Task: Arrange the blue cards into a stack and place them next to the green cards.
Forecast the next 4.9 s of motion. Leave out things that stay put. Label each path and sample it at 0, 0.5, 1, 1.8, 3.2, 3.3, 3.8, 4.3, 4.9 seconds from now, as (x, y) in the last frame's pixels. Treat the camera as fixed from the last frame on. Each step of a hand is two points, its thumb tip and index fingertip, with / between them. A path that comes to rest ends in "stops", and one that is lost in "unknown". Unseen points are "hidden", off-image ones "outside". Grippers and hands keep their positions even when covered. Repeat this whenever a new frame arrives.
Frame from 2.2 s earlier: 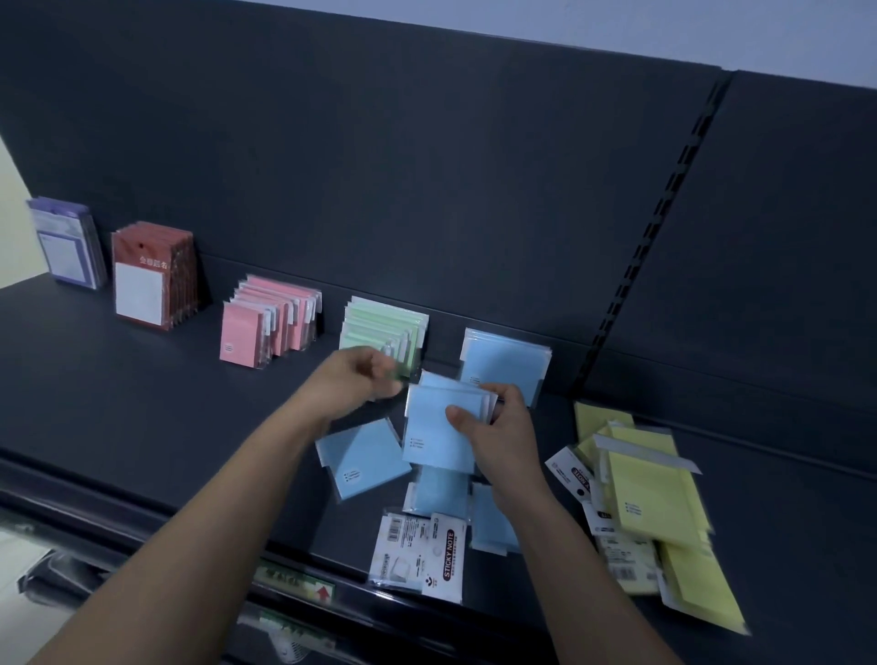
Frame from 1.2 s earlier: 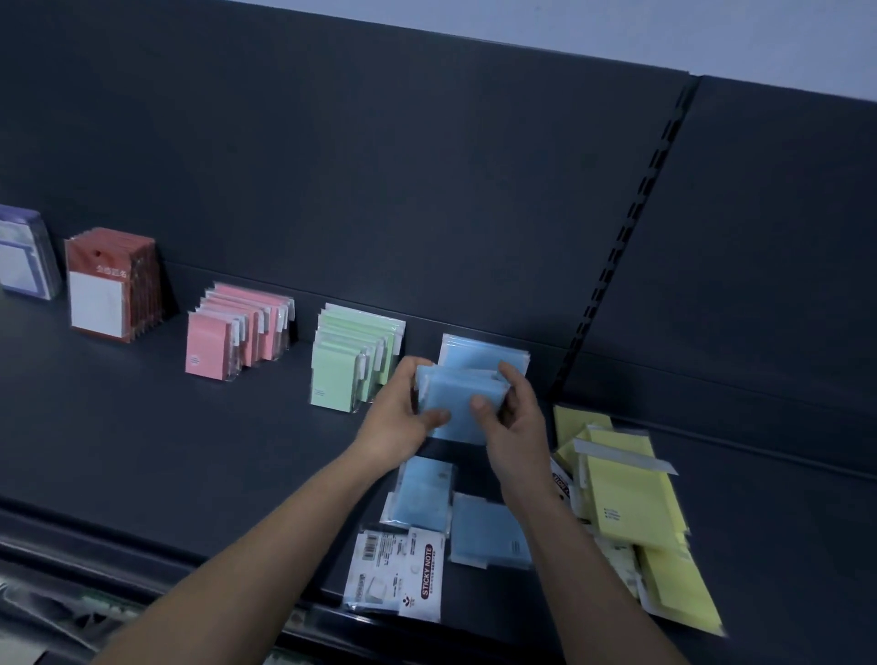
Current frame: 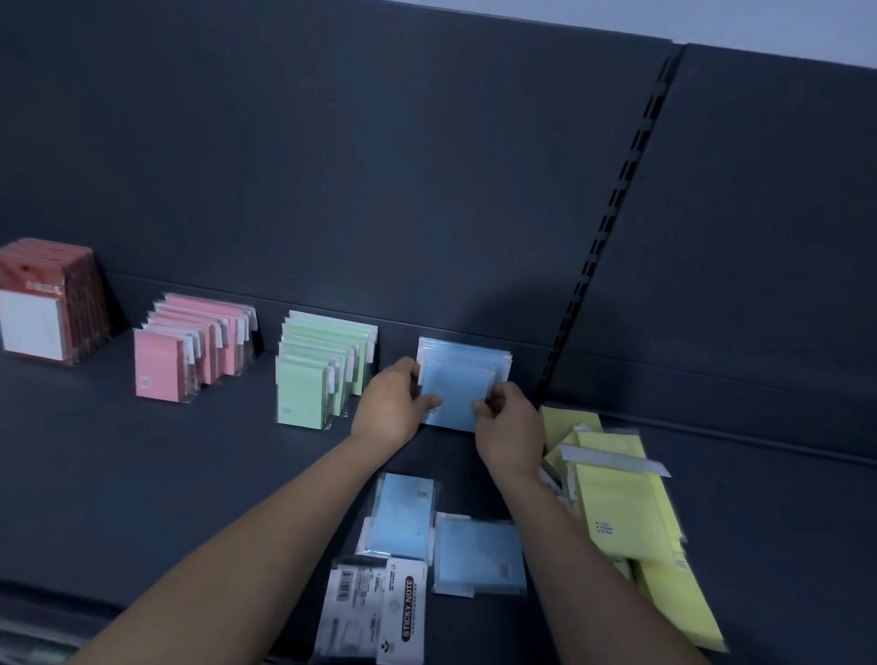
small blue sticky note pack: (401, 516) (402, 516) (406, 473) (409, 420) (479, 450) (482, 446) (460, 444) (450, 441) (453, 416)
small blue sticky note pack: (478, 555) (479, 556) (478, 548) (449, 440) (490, 453) (499, 453) (471, 451) (448, 447) (451, 424)
small blue sticky note pack with barcode back: (373, 610) (373, 610) (373, 610) (373, 610) (412, 482) (425, 493) (433, 435) (449, 437) (452, 412)
left hand: (439, 395)/(417, 384) (416, 513)/(420, 454) (401, 472)/(404, 453) (392, 431)/(398, 409) (451, 462)/(433, 426) (437, 495)/(446, 454) (417, 431)/(437, 419) (444, 452)/(449, 399) (441, 431)/(434, 412)
right hand: (480, 400)/(486, 395) (443, 541)/(444, 492) (449, 526)/(460, 498) (444, 416)/(449, 411) (497, 425)/(494, 418) (507, 427)/(504, 420) (475, 427)/(474, 414) (450, 451)/(461, 404) (466, 430)/(466, 411)

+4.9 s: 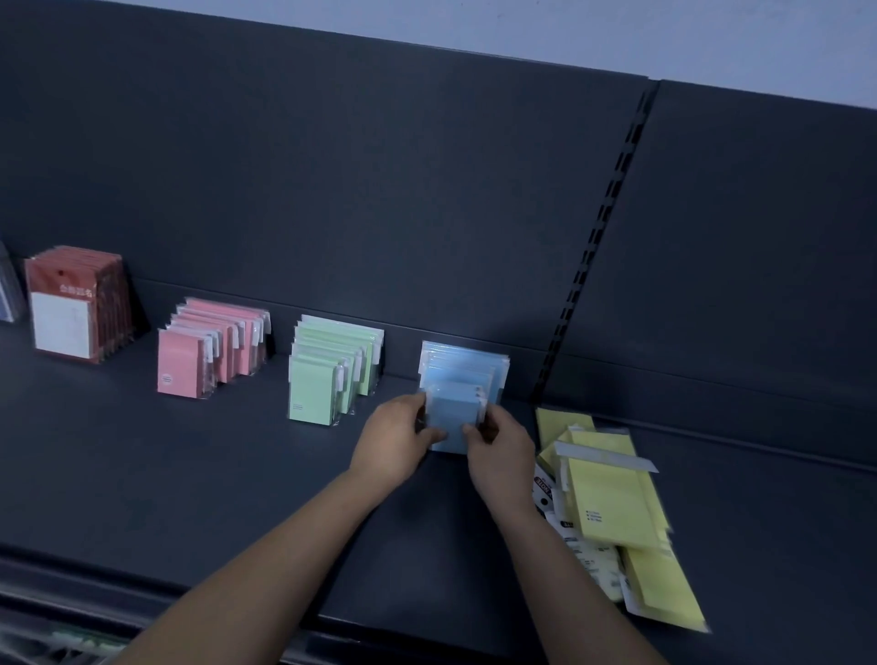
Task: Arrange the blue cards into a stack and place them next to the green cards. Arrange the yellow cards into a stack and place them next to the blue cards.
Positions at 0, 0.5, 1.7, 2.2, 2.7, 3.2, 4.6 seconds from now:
wide yellow sticky note pack: (563, 426) (563, 426) (563, 426) (582, 422) (608, 444) (608, 475) (630, 453)
wide yellow sticky note pack: (600, 441) (600, 441) (600, 441) (599, 442) (631, 467) (648, 466) (675, 432)
wide yellow sticky note pack with white strip: (610, 490) (610, 490) (610, 490) (613, 491) (624, 521) (650, 549) (650, 549)
square yellow sticky note pack: (614, 509) (614, 509) (614, 509) (621, 509) (642, 544) (671, 570) (671, 570)
left hand: (443, 428)/(436, 411) (447, 426)/(419, 374) (463, 396)/(450, 346) (565, 428)/(553, 420) (597, 469)/(560, 429) (624, 456)/(610, 466) (627, 471)/(593, 461)
right hand: (466, 427)/(467, 409) (462, 420)/(489, 389) (490, 390)/(511, 350) (602, 440)/(614, 413) (630, 474)/(634, 456) (668, 438)/(670, 442) (694, 425)/(696, 393)

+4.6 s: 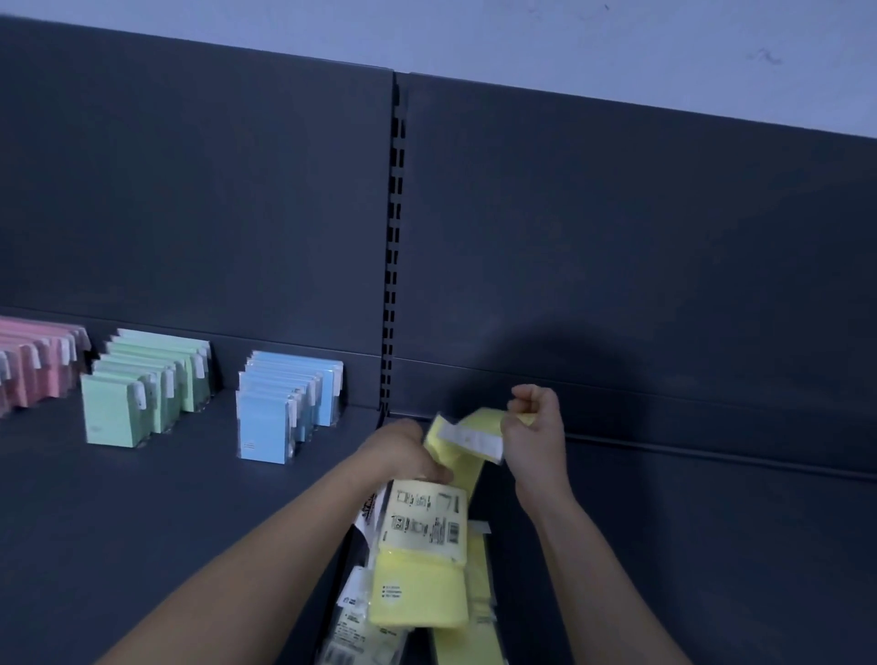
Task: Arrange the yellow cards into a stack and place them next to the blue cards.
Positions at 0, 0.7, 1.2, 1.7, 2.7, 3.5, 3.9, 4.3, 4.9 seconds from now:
wide yellow sticky note pack: (452, 457) (415, 402) (449, 433) (467, 406) (454, 426) (462, 447) (464, 447) (481, 434) (444, 444)
wide yellow sticky note pack: (488, 432) (462, 392) (458, 436) (470, 409) (451, 433) (456, 457) (459, 457) (477, 446) (441, 452)
wide yellow sticky note pack with white strip: (432, 562) (432, 562) (432, 562) (432, 562) (432, 562) (432, 562) (431, 540) (399, 473) (432, 460)
square yellow sticky note pack with barcode back: (425, 518) (422, 507) (422, 507) (422, 507) (422, 507) (342, 480) (335, 501) stops
left hand: (454, 475)/(426, 467) (418, 392)/(414, 371) (435, 432)/(447, 386) (433, 405)/(422, 398) (436, 427)/(431, 391) (400, 501)/(412, 468) (436, 559)/(408, 526) (392, 430)/(383, 431) (427, 451)/(421, 419)
right hand: (508, 423)/(509, 390) (482, 404)/(491, 373) (450, 409)/(443, 416) (496, 404)/(477, 409) (457, 437)/(460, 420) (470, 450)/(474, 436) (472, 458)/(474, 446) (487, 444)/(491, 437) (480, 429)/(453, 453)

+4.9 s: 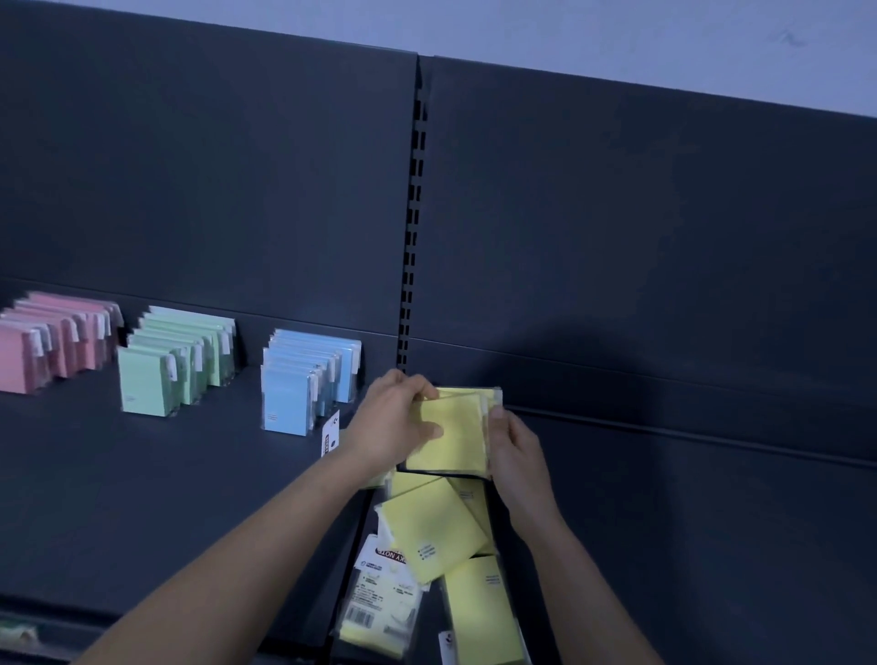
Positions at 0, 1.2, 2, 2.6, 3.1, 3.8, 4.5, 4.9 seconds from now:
wide yellow sticky note pack: (459, 418) (486, 415) (489, 401) (486, 396) (476, 386) (465, 411) (447, 383) (448, 378)
wide yellow sticky note pack: (456, 425) (483, 420) (488, 408) (483, 402) (473, 391) (464, 414) (445, 386) (447, 382)
wide yellow sticky note pack with white strip: (447, 433) (479, 425) (485, 414) (480, 409) (470, 398) (462, 418) (444, 390) (446, 385)
wide yellow sticky note pack: (463, 503) (449, 500) (447, 416) (440, 405) (451, 406) (460, 422) (443, 393) (445, 389)
left hand: (441, 426)/(436, 396) (422, 494)/(427, 481) (448, 428)/(423, 341) (442, 397)/(415, 387) (441, 409)/(432, 367) (429, 422)/(427, 397) (413, 394)/(399, 386) (415, 383)/(398, 382)
right hand: (493, 405)/(467, 428) (486, 433)/(494, 414) (485, 405)/(482, 393) (492, 406)/(484, 396) (476, 424)/(481, 394) (482, 433)/(496, 402) (474, 399)/(477, 389) (478, 395)/(481, 388)

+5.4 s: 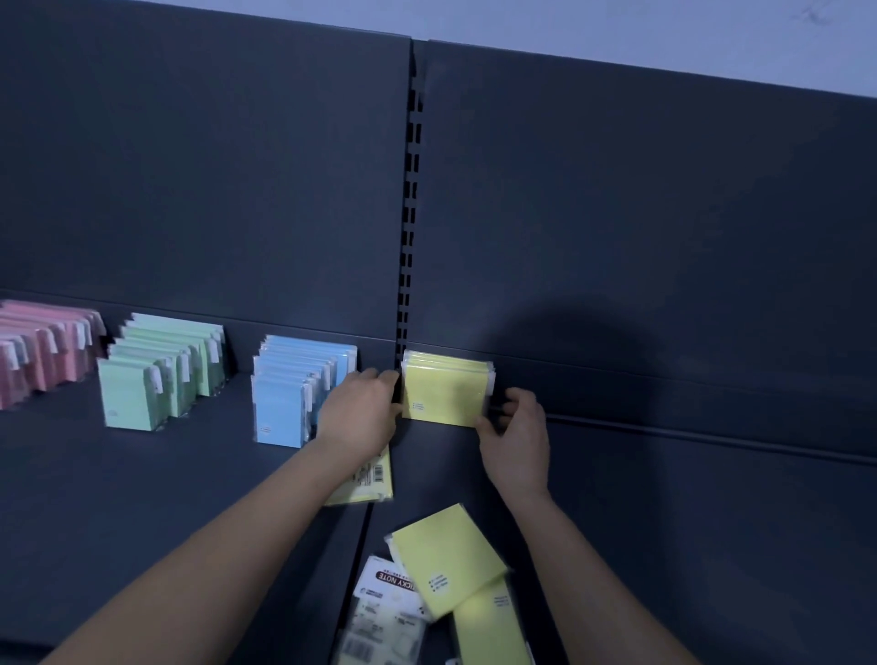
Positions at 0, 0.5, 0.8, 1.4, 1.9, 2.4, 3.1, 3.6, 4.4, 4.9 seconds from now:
square yellow sticky note pack with barcode back: (362, 476) (369, 475) (374, 491) (386, 488) (400, 500) (428, 476) (449, 470) (441, 414) (438, 404) (438, 405)
square yellow sticky note pack: (448, 559) (444, 557) (447, 536) (466, 477) (454, 469) (452, 473) (443, 470) (438, 418) (437, 408) (439, 397)
left hand: (396, 398)/(393, 377) (370, 506)/(375, 433) (396, 487)/(380, 448) (362, 466)/(382, 469) (395, 497)/(366, 479) (411, 426)/(428, 431) (424, 479)/(432, 445) (422, 424)/(405, 417) (419, 422)/(393, 400) (379, 643)/(385, 572)
right hand: (481, 416)/(504, 391) (429, 579)/(418, 489) (417, 547)/(442, 509) (479, 460)/(476, 422) (469, 452)/(471, 435) (449, 471)/(436, 445) (476, 484)/(473, 456) (470, 431)/(468, 419) (460, 438)/(479, 428) (469, 657)/(470, 575)

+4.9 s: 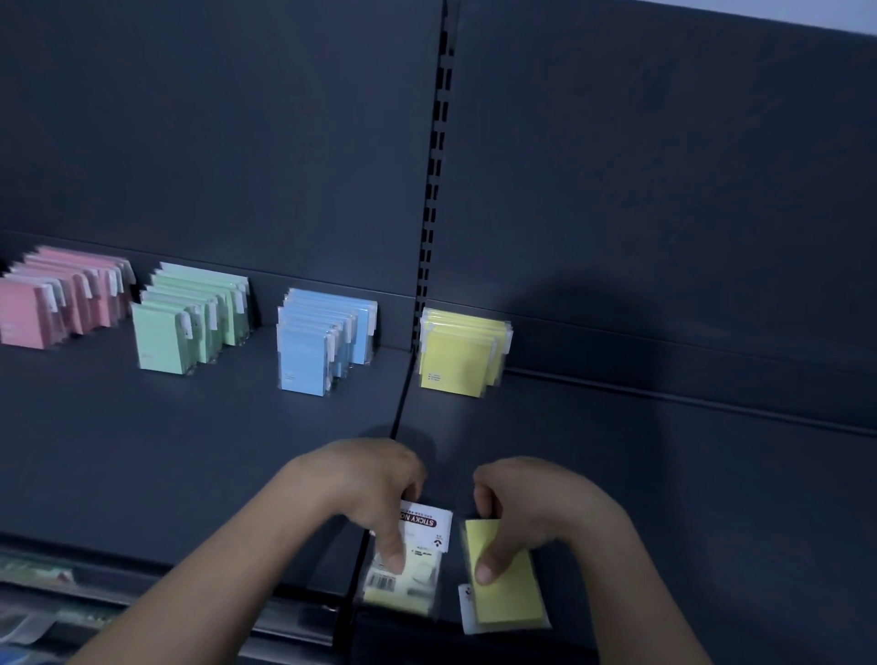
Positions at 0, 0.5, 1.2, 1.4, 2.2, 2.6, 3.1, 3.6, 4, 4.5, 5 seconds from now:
small yellow sticky note pack with barcode back: (407, 558) (434, 464) (448, 513) (433, 504) (455, 392) (454, 384) stops
small yellow sticky note pack: (503, 576) (472, 513) (476, 448) (488, 434) (486, 383) (468, 376) (464, 378) stops
left hand: (398, 567)/(403, 509) (427, 484)/(411, 454) (455, 482)/(466, 403) (435, 475)/(446, 433) (437, 393)/(452, 377) (460, 392)/(454, 365) (446, 378)/(439, 350) (453, 390)/(436, 336) (445, 389)/(431, 337) (459, 389)/(430, 321) (459, 401)/(429, 328)
right hand: (481, 583)/(483, 515) (447, 492)/(474, 463) (488, 420)/(496, 425) (504, 412)/(514, 419) (480, 397)/(481, 384) (466, 386)/(471, 367) (468, 383)/(480, 362) (466, 377)/(490, 351) (463, 379)/(491, 352) (457, 387)/(506, 342) (442, 386)/(498, 347)

